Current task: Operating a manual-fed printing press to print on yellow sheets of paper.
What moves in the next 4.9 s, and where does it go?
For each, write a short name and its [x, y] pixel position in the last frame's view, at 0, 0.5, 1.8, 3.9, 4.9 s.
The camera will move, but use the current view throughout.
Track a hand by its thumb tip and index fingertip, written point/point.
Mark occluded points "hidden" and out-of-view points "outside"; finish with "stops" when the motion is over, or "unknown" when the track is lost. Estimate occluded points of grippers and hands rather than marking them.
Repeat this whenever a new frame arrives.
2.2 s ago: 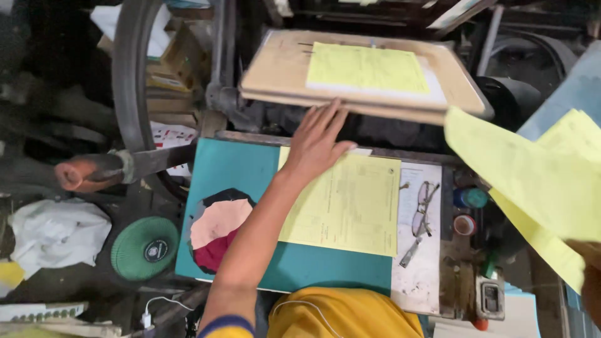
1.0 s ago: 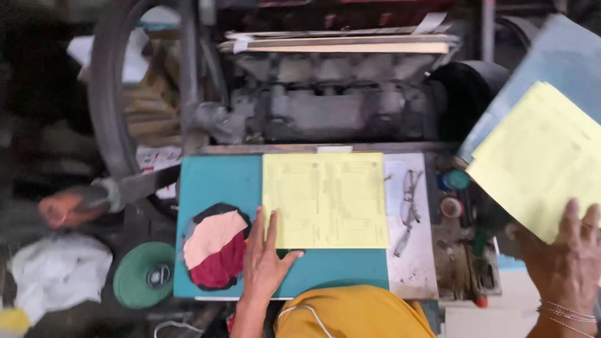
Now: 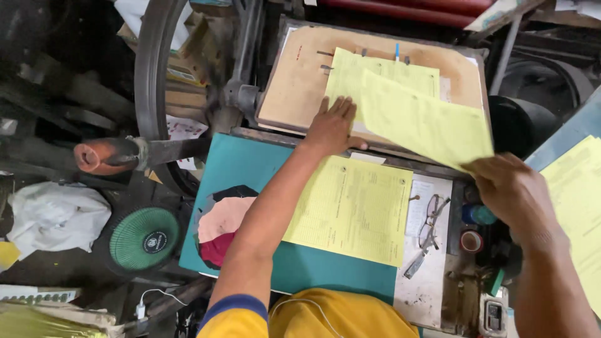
yellow printed sheet: [362, 80] [336, 201] [350, 207] hidden hidden
yellow printed sheet: [425, 120] [373, 77] [392, 72] [392, 72] hidden
yellow printed sheet: [578, 197] [578, 197] [532, 198] [350, 203] [350, 203]
yellow printed sheet: hidden hidden [587, 166] [539, 166] hidden
left hand: [365, 142]/[353, 103] [281, 228]/[289, 212] [362, 160]/[356, 130] [390, 125]/[382, 85] [309, 248]/[292, 205]
right hand: [478, 172]/[471, 164] [420, 109]/[412, 101] [555, 266]/[546, 252] [596, 240]/[589, 224] [459, 203]/[470, 176]

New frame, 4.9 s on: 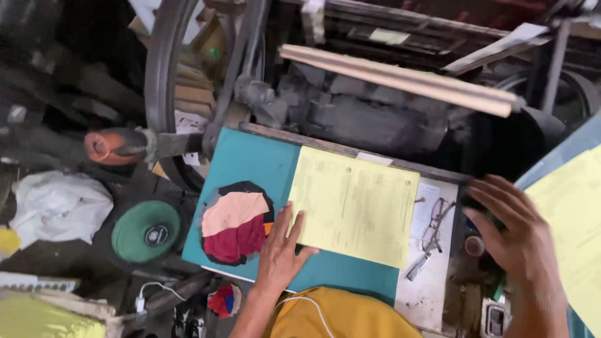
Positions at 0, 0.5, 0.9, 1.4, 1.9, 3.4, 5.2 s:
yellow printed sheet: hidden hidden hidden [382, 139] [350, 206] [350, 206] hidden
yellow printed sheet: [573, 216] outside [518, 165] [413, 90] [395, 79] [378, 136] [372, 202]
yellow printed sheet: hidden hidden hidden [566, 192] [566, 192] [410, 88] [405, 88]
yellow printed sheet: hidden hidden hidden hidden hidden [571, 192] [488, 142]
left hand: [317, 254]/[300, 210] [324, 252]/[310, 203] [371, 168]/[366, 140] [331, 157]/[338, 143] [318, 252]/[293, 205] [330, 157]/[338, 141] [394, 140]/[386, 92]
right hand: [471, 211]/[482, 185] outside unknown

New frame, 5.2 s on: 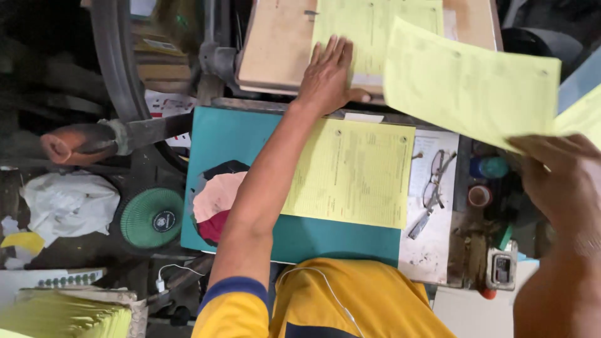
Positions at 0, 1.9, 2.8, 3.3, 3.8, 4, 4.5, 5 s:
yellow printed sheet: [362, 38] [340, 170] hidden hidden hidden hidden hidden hidden
yellow printed sheet: [470, 86] [335, 178] [335, 178] [335, 178] [335, 178] [335, 178] [335, 178] hidden
yellow printed sheet: [582, 115] hidden [357, 43] [357, 43] [357, 43] [357, 43] [328, 153] [336, 173]
yellow printed sheet: hidden hidden [540, 166] outside [586, 167] [470, 120] [362, 30] [362, 30]
left hand: [365, 99]/[349, 44] [348, 106]/[338, 69] [292, 234]/[266, 194] [301, 227]/[277, 186] [326, 155]/[316, 129] [361, 105]/[343, 56] [270, 185]/[275, 166] [295, 231]/[271, 186]

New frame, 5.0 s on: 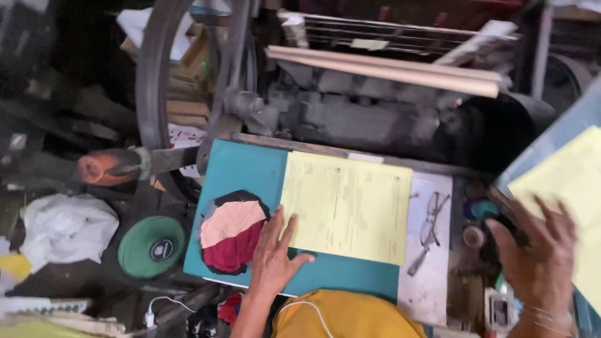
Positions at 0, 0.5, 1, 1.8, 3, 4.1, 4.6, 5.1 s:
yellow printed sheet: [378, 82] [380, 82] [382, 82] [337, 202] [356, 203] hidden hidden hidden
yellow printed sheet: [565, 188] [593, 209] [500, 158] [365, 83] [351, 202] stops
yellow printed sheet: hidden hidden [584, 140] [584, 140] [534, 175] hidden hidden [353, 196]
yellow printed sheet: hidden hidden hidden hidden [582, 133] [582, 133] [582, 197] [473, 153]
left hand: [311, 259]/[291, 214] [323, 251]/[300, 205] [369, 146]/[359, 112] [303, 249]/[283, 210] [367, 142]/[358, 111] [315, 253]/[293, 209] [319, 250]/[299, 199] [373, 137]/[360, 98]
right hand: [486, 223]/[509, 203] [591, 308]/outside unknown

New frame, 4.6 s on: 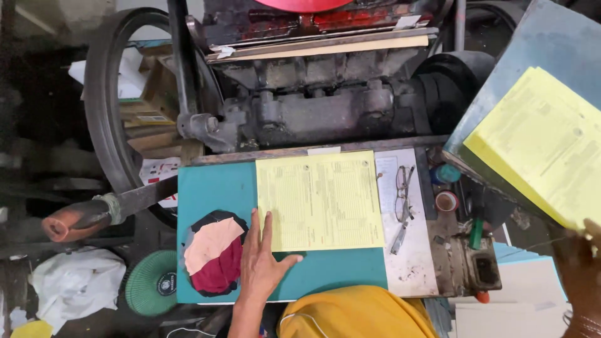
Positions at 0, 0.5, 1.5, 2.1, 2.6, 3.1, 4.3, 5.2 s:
yellow printed sheet: [543, 146] [428, 126] hidden hidden [303, 76] [306, 198] [313, 194] hidden
yellow printed sheet: hidden [480, 120] [480, 120] [411, 100] [374, 88] [305, 69] hidden [299, 189]
yellow printed sheet: hidden hidden hidden hidden [449, 128] [449, 128] hidden [300, 68]
left hand: [297, 255]/[266, 210] [325, 133]/[303, 97] [290, 255]/[263, 221] [293, 238]/[262, 199] [324, 127]/[300, 92] [261, 239]/[264, 221] [290, 192]/[275, 171] [261, 228]/[266, 211]
right hand: [569, 233]/[583, 220] [486, 163]/[475, 162] [445, 168]/[460, 145] unknown

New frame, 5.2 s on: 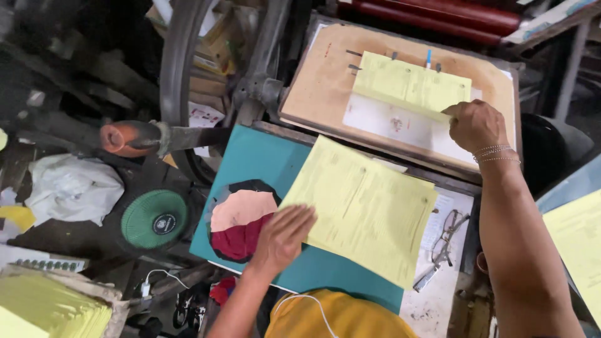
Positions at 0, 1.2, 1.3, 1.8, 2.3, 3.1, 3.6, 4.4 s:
yellow printed sheet: [359, 208] [385, 214] [385, 214] [385, 214] hidden hidden hidden hidden
yellow printed sheet: [411, 86] [442, 84] [445, 83] [385, 172] [368, 213] [368, 213] [368, 213] hidden
yellow printed sheet: [577, 239] outside [576, 228] [432, 97] [435, 85] [419, 89] [410, 91] [365, 210]
yellow printed sheet: hidden outside outside outside outside outside [498, 142] [431, 80]
left hand: [301, 226]/[313, 213] [382, 194]/[382, 166] [406, 167]/[408, 136] [333, 183]/[343, 168] [321, 261]/[309, 212] [347, 226]/[333, 187] [396, 148]/[391, 107] [322, 256]/[309, 208]
right hand: [456, 121]/[446, 115] outside [582, 308]/[593, 298] [473, 131]/[462, 127] [478, 208]/[483, 194] outside [532, 194]/[515, 191] [469, 185]/[475, 167]

